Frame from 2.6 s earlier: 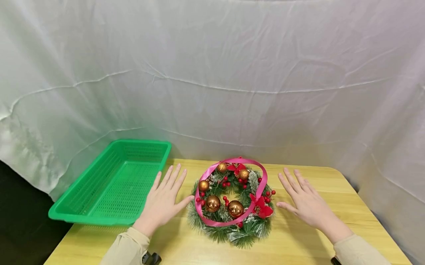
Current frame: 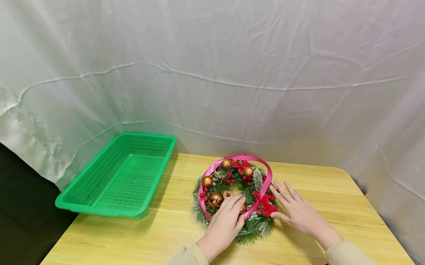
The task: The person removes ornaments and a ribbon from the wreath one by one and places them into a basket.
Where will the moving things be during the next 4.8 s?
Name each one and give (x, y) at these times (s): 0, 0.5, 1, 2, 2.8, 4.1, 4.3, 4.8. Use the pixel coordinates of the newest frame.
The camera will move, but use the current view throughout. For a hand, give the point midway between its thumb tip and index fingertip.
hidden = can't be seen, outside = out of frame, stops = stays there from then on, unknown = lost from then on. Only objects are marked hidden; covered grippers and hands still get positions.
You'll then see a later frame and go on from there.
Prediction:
large shiny bronze ball ornament: (241, 208) (242, 208) (242, 208) (241, 197) (228, 185) (173, 174) (165, 175) (150, 178)
left hand: (246, 205) (246, 204) (246, 206) (245, 195) (232, 184) (177, 173) (169, 173) (154, 176)

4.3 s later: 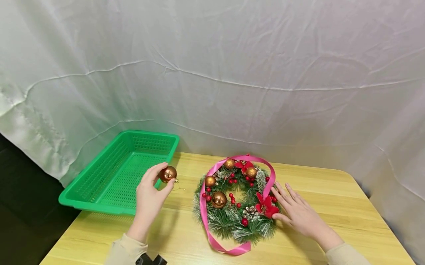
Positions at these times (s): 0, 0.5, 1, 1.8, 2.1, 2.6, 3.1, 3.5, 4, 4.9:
large shiny bronze ball ornament: (168, 174) (153, 177) (136, 175) (131, 180) (131, 182) (128, 180) (144, 192) stops
left hand: (172, 172) (157, 175) (138, 172) (134, 175) (135, 177) (132, 175) (129, 172) (148, 168) (193, 180) (223, 194)

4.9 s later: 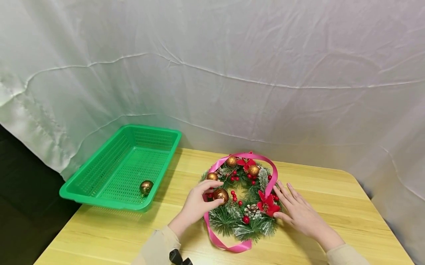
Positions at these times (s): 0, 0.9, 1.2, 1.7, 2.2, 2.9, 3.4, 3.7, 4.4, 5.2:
large shiny bronze ball ornament: (220, 197) (221, 196) (222, 191) (215, 183) (202, 176) (176, 170) (158, 168) (148, 167) (131, 171) (128, 171)
left hand: (225, 191) (228, 195) (228, 190) (220, 181) (205, 174) (180, 166) (162, 164) (152, 163) (136, 166) (132, 165)

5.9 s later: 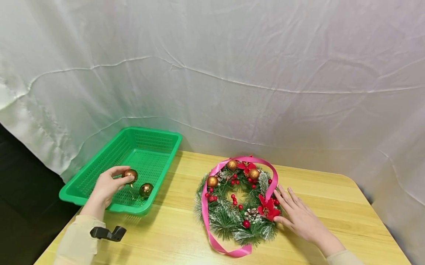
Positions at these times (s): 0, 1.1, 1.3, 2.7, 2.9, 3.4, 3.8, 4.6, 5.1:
large shiny bronze ball ornament: (130, 176) hidden hidden (121, 170) stops
small gold ball ornament: (212, 182) (212, 182) (212, 182) (212, 182) (212, 182) (213, 181) (213, 180) (204, 173) (178, 171)
left hand: (133, 171) (132, 166) (133, 166) (205, 168) (212, 172) (218, 180) (218, 180) (209, 172) (183, 169)

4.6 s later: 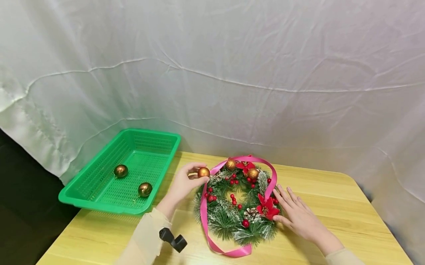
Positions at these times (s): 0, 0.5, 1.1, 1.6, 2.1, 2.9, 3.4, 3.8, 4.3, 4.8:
small gold ball ornament: (203, 173) (177, 172) (140, 172) (121, 170) (121, 173) (133, 185) stops
left hand: (208, 172) (182, 170) (146, 169) (127, 168) (127, 171) (126, 174) (126, 169) (140, 161) (180, 157) (219, 158)

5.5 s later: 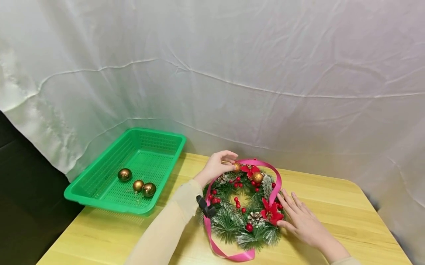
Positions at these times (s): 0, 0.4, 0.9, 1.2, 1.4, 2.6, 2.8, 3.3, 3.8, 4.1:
small gold ball ornament: (236, 167) (235, 167) (235, 166) (234, 166) (234, 167) (236, 168) (236, 168) (233, 163) (231, 155) (224, 151)
left hand: (238, 162) (241, 164) (240, 165) (239, 167) (239, 168) (242, 168) (241, 168) (239, 162) (237, 154) (229, 150)

